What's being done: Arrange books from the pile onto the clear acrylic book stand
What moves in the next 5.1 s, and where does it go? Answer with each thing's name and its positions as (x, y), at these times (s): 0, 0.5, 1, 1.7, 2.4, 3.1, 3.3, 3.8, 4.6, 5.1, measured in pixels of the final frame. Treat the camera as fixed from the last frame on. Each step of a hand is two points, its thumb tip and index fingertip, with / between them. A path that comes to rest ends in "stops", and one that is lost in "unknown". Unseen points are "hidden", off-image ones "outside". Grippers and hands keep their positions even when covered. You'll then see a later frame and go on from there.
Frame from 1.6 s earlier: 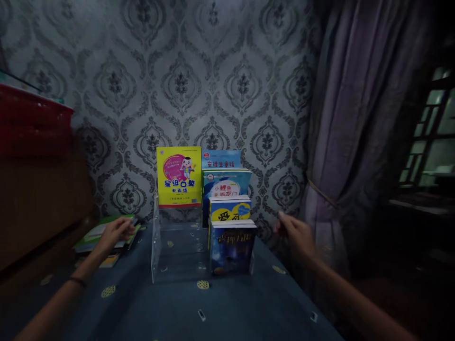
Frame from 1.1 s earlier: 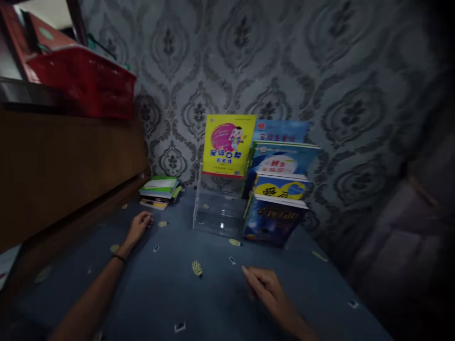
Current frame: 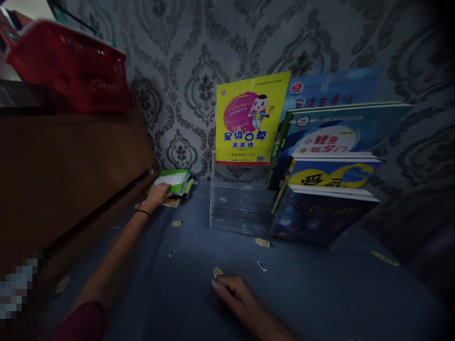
green children's picture puzzle book: (171, 181) (164, 195) (172, 236) (203, 279) (236, 293) (230, 289) (236, 290) (236, 289) (195, 306) (185, 300)
left hand: (171, 193)/(172, 188) (165, 208)/(168, 209) (181, 250)/(183, 249) (186, 250)/(185, 240) (204, 257)/(206, 248) (203, 258)/(208, 247) (203, 258)/(208, 247) (204, 257)/(205, 246) (199, 253)/(211, 242) (189, 256)/(192, 246)
right hand: (211, 280)/(225, 305) (213, 278)/(219, 309) (214, 274)/(212, 293) (223, 270)/(227, 269) (262, 261)/(263, 247) (232, 268)/(230, 260) (254, 269)/(253, 260) (264, 268)/(259, 261) outside (215, 282)/(210, 286)

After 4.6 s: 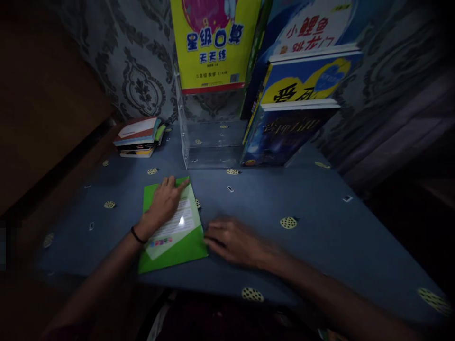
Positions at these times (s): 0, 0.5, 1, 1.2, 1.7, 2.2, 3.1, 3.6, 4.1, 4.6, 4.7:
green children's picture puzzle book: (171, 224) (166, 223) (165, 223) (165, 223) (166, 222) (164, 217) (163, 219) (166, 216) (173, 203) (185, 216) (187, 214)
left hand: (176, 190)/(187, 180) (167, 194)/(170, 186) (151, 195)/(148, 177) (152, 194)/(149, 179) (140, 185)/(142, 173) (140, 187)/(143, 176) (147, 192)/(149, 181) (154, 178)/(151, 176) (158, 183)/(157, 183) (150, 227)/(161, 225) (151, 230)/(164, 227)
right hand: (204, 238)/(206, 241) (190, 206)/(187, 210) (152, 194)/(148, 185) (175, 191)/(169, 183) (175, 196)/(170, 189) (132, 289)/(120, 271) (164, 295)/(149, 279) (166, 289)/(151, 276) (168, 281)/(155, 265) (203, 208)/(190, 195) (213, 204)/(196, 192)

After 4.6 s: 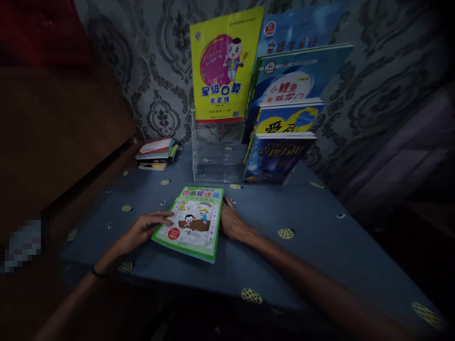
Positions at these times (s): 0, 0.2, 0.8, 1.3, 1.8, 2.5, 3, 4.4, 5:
green children's picture puzzle book: (193, 221) (195, 220) (198, 221) (201, 221) (201, 222) (202, 222) (197, 226) (197, 219) (196, 218)
left hand: (164, 225)/(172, 225) (164, 229)/(174, 229) (178, 225)/(183, 217) (184, 194)/(184, 193) (178, 195)/(183, 184) (178, 195)/(183, 187) (178, 195)/(184, 188) (210, 216)/(224, 214) (210, 261)/(226, 260)
right hand: (209, 216)/(198, 204) (217, 213)/(203, 202) (217, 202)/(216, 197) (208, 204)/(208, 196) (181, 201)/(177, 193) (202, 200)/(201, 192) (216, 198)/(211, 192) (222, 194)/(214, 189) (218, 198)/(212, 192)

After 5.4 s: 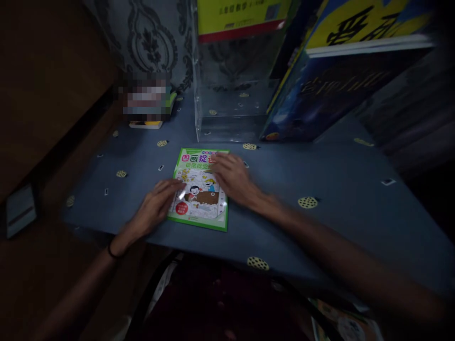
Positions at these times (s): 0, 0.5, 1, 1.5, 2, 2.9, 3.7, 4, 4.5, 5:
green children's picture puzzle book: (201, 188) (199, 186) (189, 185) (181, 183) (183, 178) (186, 177) (188, 178) (186, 178) (189, 189) (187, 187)
left hand: (177, 198)/(191, 190) (169, 195)/(182, 185) (170, 178)/(183, 172) (226, 180)/(219, 173) (224, 175)/(220, 172) (223, 174)/(226, 174) (225, 178)/(226, 175) (224, 178)/(226, 175) (175, 182)/(178, 174) (197, 228)/(202, 208)
right hand: (210, 176)/(203, 175) (195, 245)/(180, 227) (150, 267)/(142, 238) (249, 152)/(240, 159) (245, 154)/(235, 153) (245, 155)/(236, 153) (247, 157)/(236, 155) (239, 164)/(231, 163) (224, 167)/(219, 164) (207, 161)/(202, 154)

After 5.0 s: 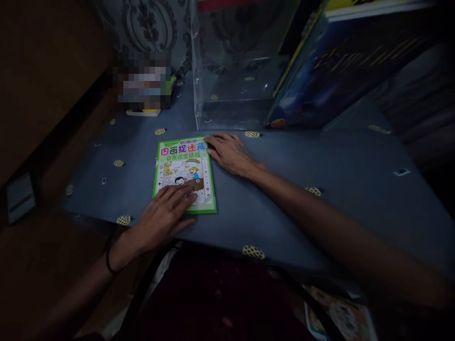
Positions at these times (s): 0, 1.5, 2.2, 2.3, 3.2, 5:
green children's picture puzzle book: (184, 175) (186, 171) (187, 173) (187, 174) (183, 180) (227, 156)
left hand: (194, 217)/(199, 197) (198, 207)/(202, 203) (184, 206)/(204, 202) (188, 208)/(203, 204) (164, 165)/(160, 153) (180, 129)/(201, 137)
right hand: (206, 149)/(201, 142) (215, 171)/(204, 174) (218, 180)/(211, 195) (218, 184)/(212, 199) (186, 168)/(188, 152) (247, 161)/(243, 142)

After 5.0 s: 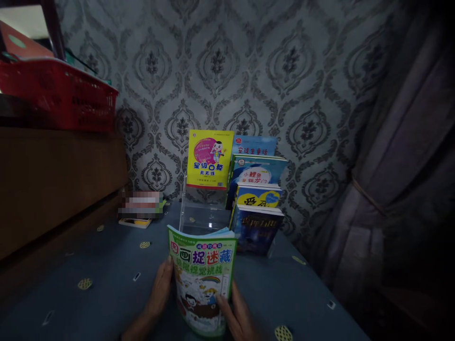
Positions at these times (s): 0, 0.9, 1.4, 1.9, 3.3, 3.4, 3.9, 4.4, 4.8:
green children's picture puzzle book: (203, 282) (207, 171) (208, 157) (205, 169) (206, 179) stops
left hand: (170, 252)/(182, 258) (182, 179)/(184, 173) (189, 167)/(190, 162) (187, 176)/(188, 172) (188, 174)/(188, 174) (188, 173)/(188, 174) (188, 173)/(187, 174) (189, 176)/(189, 178) (188, 175)/(189, 178)
right hand: (218, 290)/(214, 267) (225, 185)/(222, 181) unknown

